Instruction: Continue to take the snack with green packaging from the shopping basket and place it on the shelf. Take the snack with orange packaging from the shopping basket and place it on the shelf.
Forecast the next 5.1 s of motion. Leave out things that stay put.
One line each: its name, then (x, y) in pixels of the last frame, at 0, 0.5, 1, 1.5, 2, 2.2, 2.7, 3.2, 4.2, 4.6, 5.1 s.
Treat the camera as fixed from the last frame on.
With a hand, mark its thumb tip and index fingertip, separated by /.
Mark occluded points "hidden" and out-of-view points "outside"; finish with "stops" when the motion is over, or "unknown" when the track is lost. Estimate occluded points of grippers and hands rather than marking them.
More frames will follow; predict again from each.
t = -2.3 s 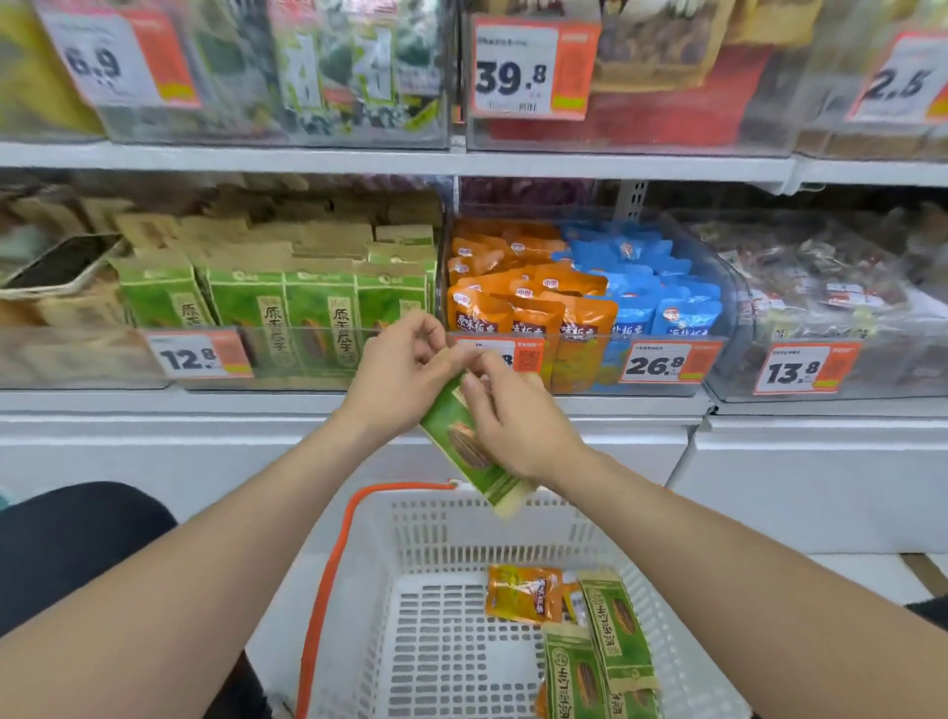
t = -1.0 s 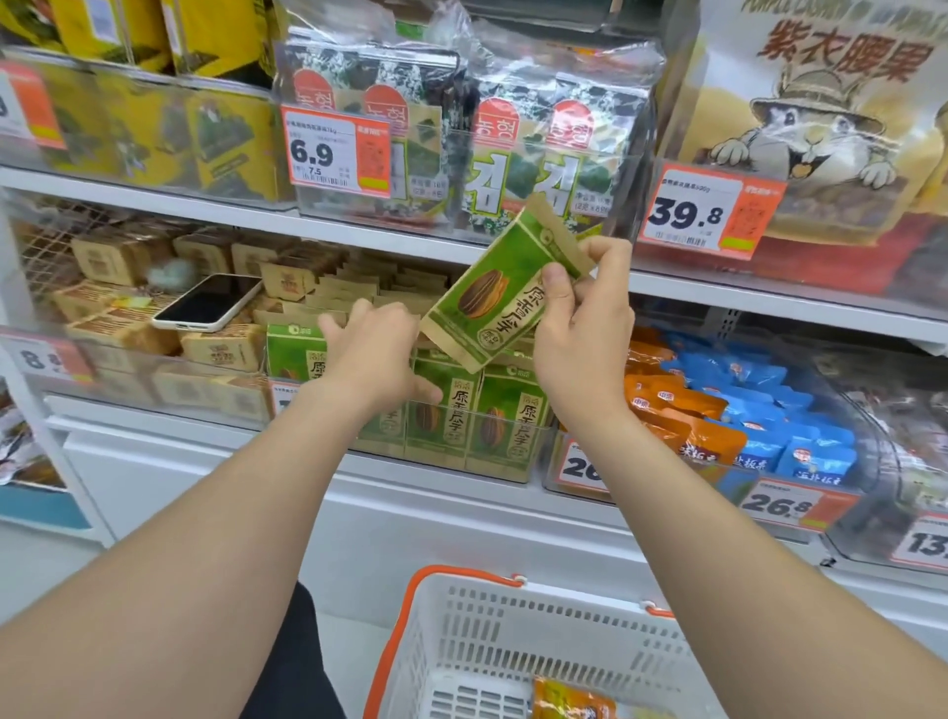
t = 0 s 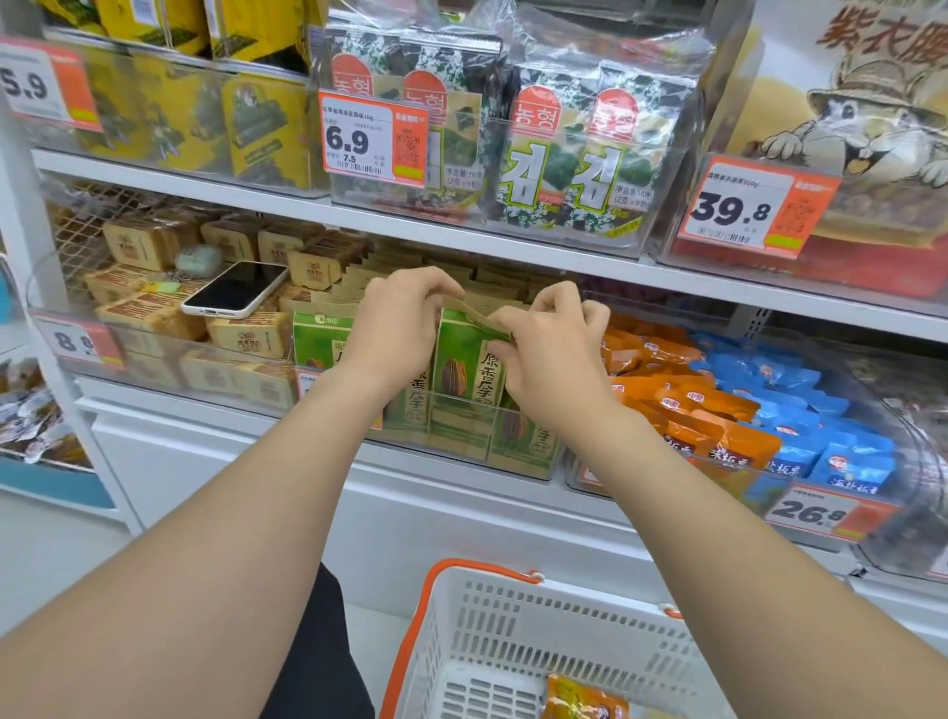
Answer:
green sunflower seed packet: (471, 360) (478, 392) (456, 391) stops
orange chestnut pouch: (585, 701) (585, 701) (585, 701) (585, 701) (584, 713) outside outside (561, 680) (730, 349) (690, 352) (635, 377)
left hand: (424, 292)/(458, 294) (465, 333)/(493, 321) (640, 586)/(581, 588) (592, 645)/(590, 645) (571, 685)/(585, 648) (553, 707)/(585, 649) (533, 671)/(539, 657) (537, 619)/(564, 616) (616, 407)/(628, 381) (622, 402)/(619, 394) (635, 399)/(624, 375)
right hand: (497, 339)/(491, 328) (513, 371)/(525, 350) (654, 654)/(660, 665) outside/(635, 710) outside (583, 713)/(580, 704) outside/(538, 711) (552, 677)/(571, 684) (757, 342)/(759, 323) (719, 339)/(722, 324) (642, 368)/(622, 363)

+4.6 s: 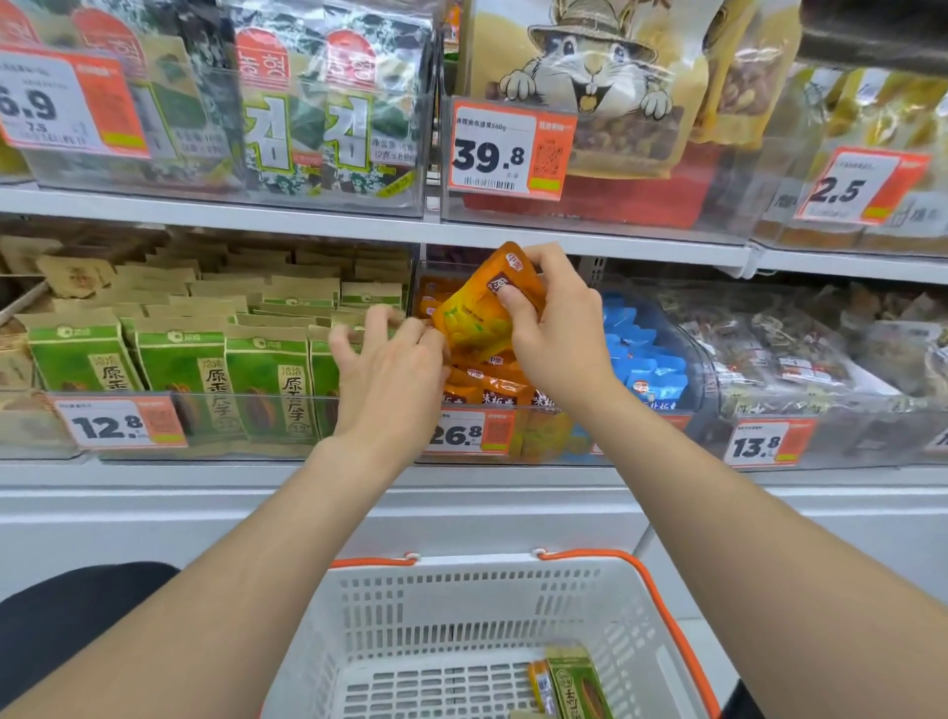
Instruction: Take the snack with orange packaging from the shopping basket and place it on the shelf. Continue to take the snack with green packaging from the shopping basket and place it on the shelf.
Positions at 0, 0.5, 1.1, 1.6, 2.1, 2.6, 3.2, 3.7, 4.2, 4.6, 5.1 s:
orange chestnut pouch: (486, 305) (452, 340) (461, 342) hidden hidden hidden hidden hidden hidden hidden hidden
green sunflower seed packet: outside outside outside outside outside outside (542, 668) (441, 578) (289, 375) (164, 291) (138, 339)
left hand: (439, 366)/(437, 359) (449, 361)/(431, 339) (438, 369)/(445, 335) (506, 511)/(485, 517) outside outside (498, 660)/(476, 587) (409, 561)/(428, 529) (244, 382)/(269, 396) (129, 330)/(155, 283) (119, 322)/(148, 312)
right hand: (509, 289)/(510, 273) (456, 330)/(439, 327) (490, 342)/(461, 334) (559, 541)/(566, 557) (607, 679)/(579, 660) (580, 672)/(566, 664) (553, 658)/(578, 653) (455, 560)/(478, 572) (280, 405)/(328, 301) (203, 304)/(235, 212) (154, 348)/(176, 310)

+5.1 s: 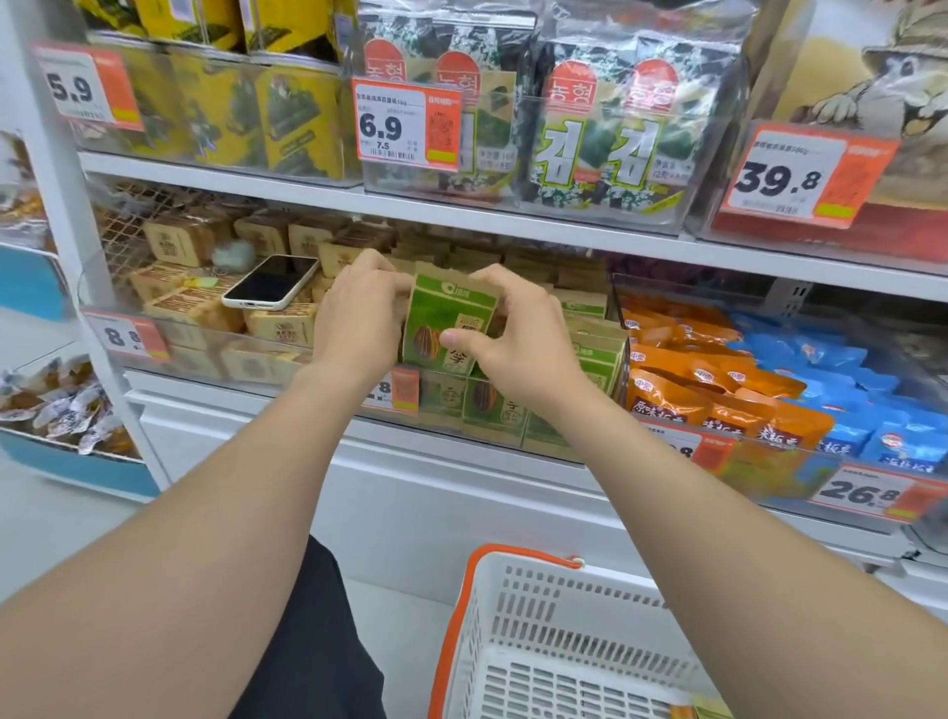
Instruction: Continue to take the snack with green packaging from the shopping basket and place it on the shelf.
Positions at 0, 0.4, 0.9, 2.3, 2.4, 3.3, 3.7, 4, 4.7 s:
green sunflower seed packet: (447, 323) (431, 323) (436, 366) (446, 372) stops
green sunflower seed packet: outside outside outside outside outside (668, 682) (656, 588) (634, 515) (560, 267)
left hand: (396, 305)/(414, 299) (381, 252)/(397, 264) (401, 276)/(426, 267) (677, 691)/(676, 695) (675, 694)/(669, 702) outside/(638, 670) (631, 560)/(636, 561) (601, 459)/(609, 498) (449, 357)/(463, 279)
right hand: (438, 331)/(458, 301) (421, 340)/(459, 293) (438, 321)/(444, 301) outside outside (691, 671)/(676, 679) (702, 532)/(671, 584) (640, 475)/(650, 471) (583, 285)/(619, 235)

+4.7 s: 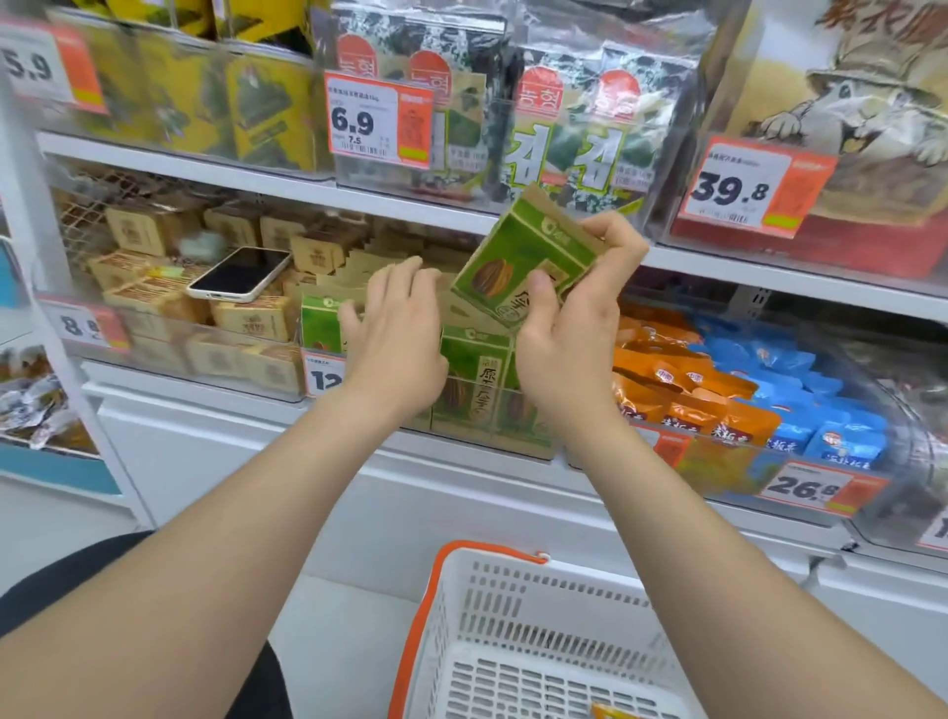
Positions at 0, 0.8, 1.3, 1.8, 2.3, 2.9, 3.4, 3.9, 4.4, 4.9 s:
green sunflower seed packet: (521, 264) (424, 251) (414, 292) (421, 295) stops
green sunflower seed packet: outside outside outside outside outside outside outside outside (650, 712) (625, 602)
left hand: (418, 352)/(433, 275) (385, 312)/(409, 308) (384, 314)/(407, 310) (384, 317)/(403, 310) (399, 320)/(405, 279) (570, 558)/(570, 542) (619, 691)/(612, 690) (617, 687)/(609, 684) (539, 622)/(548, 616) (560, 480)/(548, 515)
right hand: (547, 283)/(580, 235) (456, 253)/(434, 210) (434, 275)/(423, 284) (440, 296)/(431, 280) (453, 298)/(434, 290) (606, 547)/(577, 547) outside outside (588, 673)/(607, 678) (603, 533)/(584, 552)

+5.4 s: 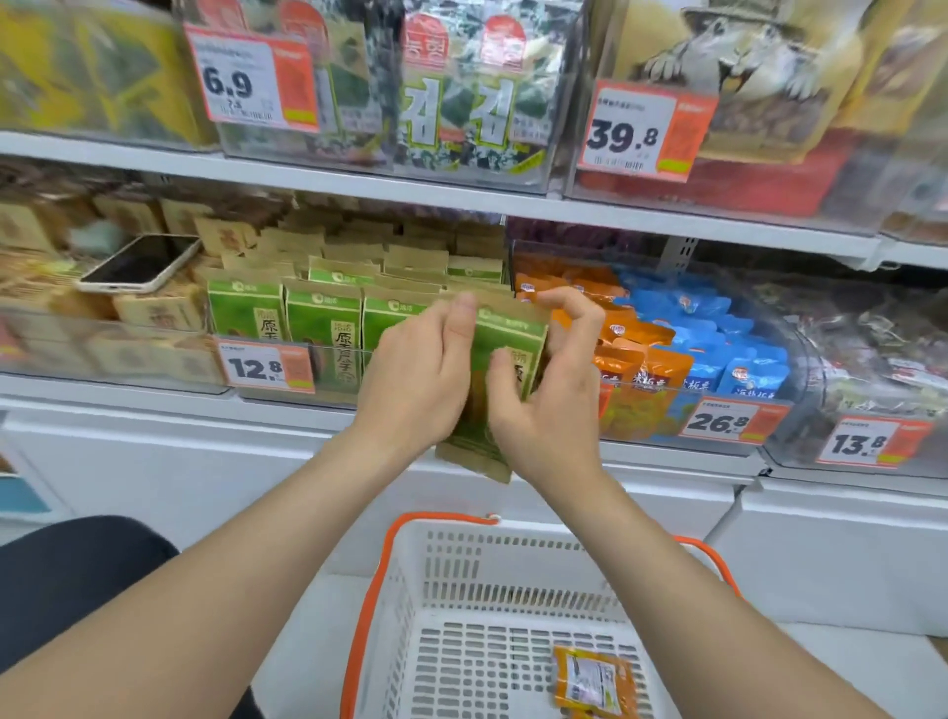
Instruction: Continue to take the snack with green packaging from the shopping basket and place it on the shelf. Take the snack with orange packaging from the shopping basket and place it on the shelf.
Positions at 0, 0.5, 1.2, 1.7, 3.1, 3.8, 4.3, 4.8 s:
green sunflower seed packet: (496, 383) (528, 207) (546, 262) (552, 207) (476, 287) hidden hidden hidden
left hand: (468, 295)/(470, 348) (451, 268)/(464, 257) (499, 279)/(470, 299) (503, 275)/(473, 270) (496, 341)/(467, 279) (587, 447)/(576, 432) (604, 563)/(593, 559) (603, 589)/(594, 589)
right hand: (503, 353)/(541, 299) (547, 227)/(553, 196) (546, 310)/(558, 288) (570, 228)/(584, 189) (481, 286)/(473, 290) (594, 483)/(582, 498) (630, 651)/(612, 647) outside

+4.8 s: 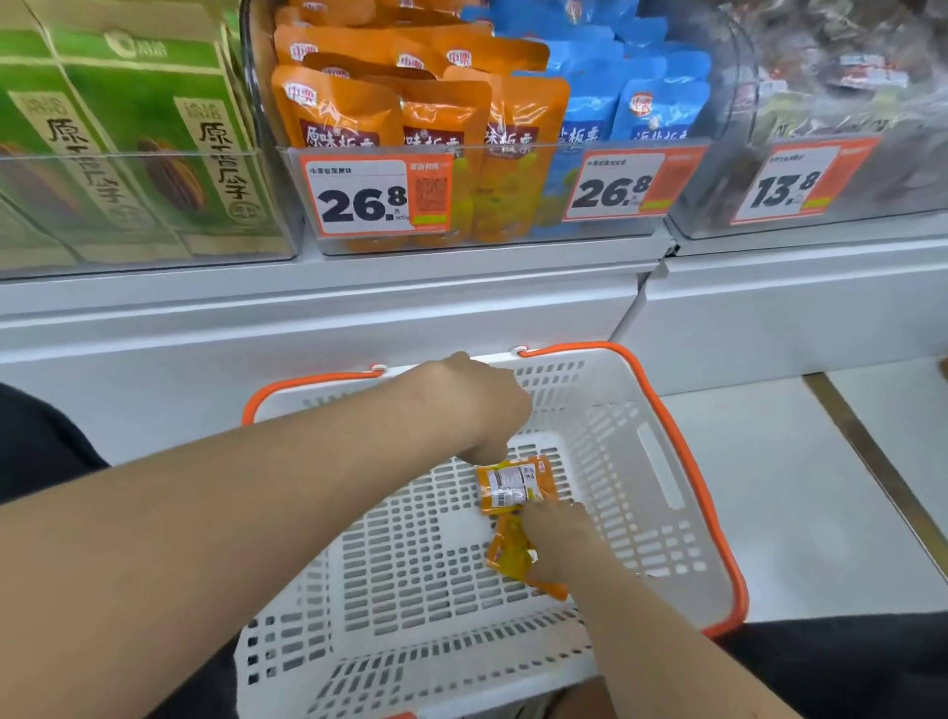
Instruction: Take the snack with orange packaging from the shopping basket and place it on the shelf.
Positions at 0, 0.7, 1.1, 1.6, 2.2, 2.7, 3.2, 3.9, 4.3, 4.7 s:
orange chestnut pouch: (518, 556) (439, 439) hidden hidden outside outside outside hidden hidden hidden
orange chestnut pouch: (515, 483) (515, 483) (515, 483) (515, 483) (515, 483) (515, 483) (515, 483) (515, 483) (515, 483) (536, 482)
left hand: (488, 427)/(480, 428) (419, 381)/(448, 366) (447, 128)/(414, 132) (315, 27)/(293, 67) (302, 63)/(311, 82) (300, 39)/(308, 61) (307, 41)/(308, 48) (495, 216)/(485, 208) (503, 432)/(499, 430) (496, 490)/(531, 469)
right hand: (542, 559)/(536, 538) (461, 438)/(480, 440) (467, 215)/(497, 128) outside outside (388, 16)/outside (369, 40)/(342, 39) (534, 324)/(535, 335) (597, 395)/(596, 407) (586, 449)/(573, 439)

